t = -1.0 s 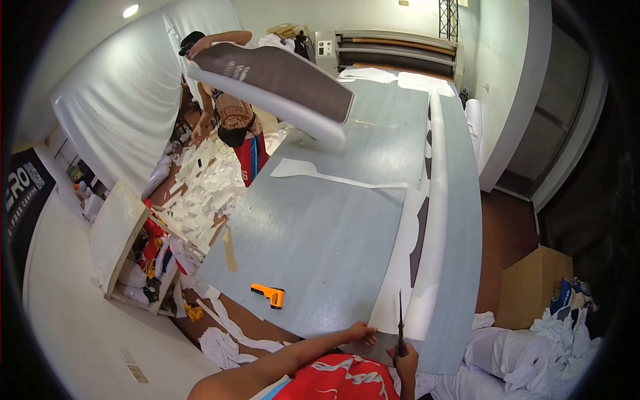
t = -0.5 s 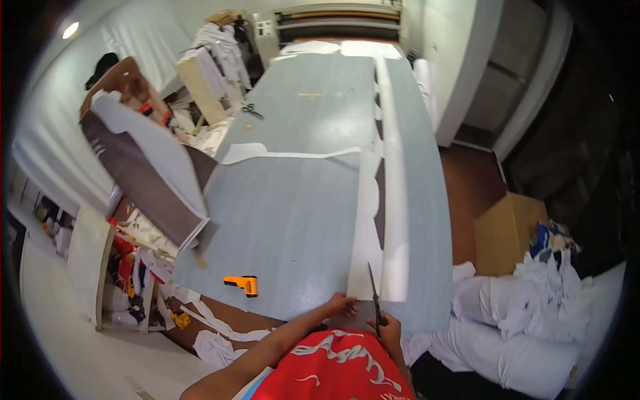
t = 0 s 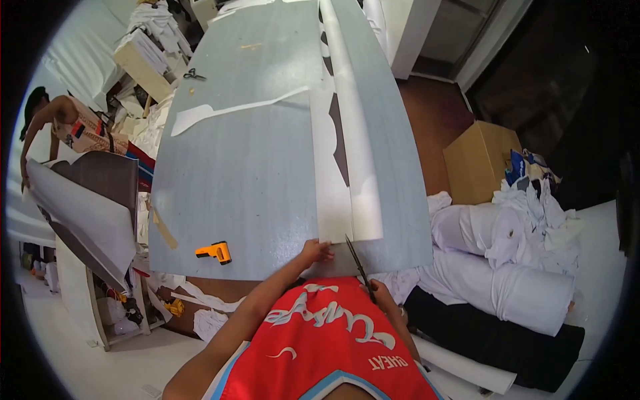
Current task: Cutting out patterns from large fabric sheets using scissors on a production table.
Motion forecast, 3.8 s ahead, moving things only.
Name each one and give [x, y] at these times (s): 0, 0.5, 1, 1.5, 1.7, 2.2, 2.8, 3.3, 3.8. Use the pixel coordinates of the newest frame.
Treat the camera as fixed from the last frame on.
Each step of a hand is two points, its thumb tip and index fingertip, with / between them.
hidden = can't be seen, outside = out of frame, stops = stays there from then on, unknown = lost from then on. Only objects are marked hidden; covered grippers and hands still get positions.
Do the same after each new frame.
large black scissors: [361, 270] [365, 267] [363, 247] [368, 247] [366, 258] [385, 215] [386, 163] [367, 166] [338, 163]
long white roll of printed pattern sheet: [351, 117] [355, 117] [356, 115] [362, 115] [355, 110] [351, 99] [352, 96] [343, 94] [317, 93]
left hand: [330, 240]/[329, 245] [329, 237]/[329, 242] [333, 238]/[333, 244] [336, 239]/[336, 244] [332, 240]/[333, 245] [338, 235]/[340, 243] [369, 220]/[353, 209] [359, 234]/[345, 224] [329, 238]/[321, 226]
right hand: [359, 286]/[367, 291] [365, 288]/[371, 295] [359, 262]/[367, 269] [365, 268]/[372, 274] [364, 279]/[373, 282] [374, 236]/[388, 230] [380, 177]/[382, 181] [359, 175]/[365, 177] [329, 178]/[337, 180]

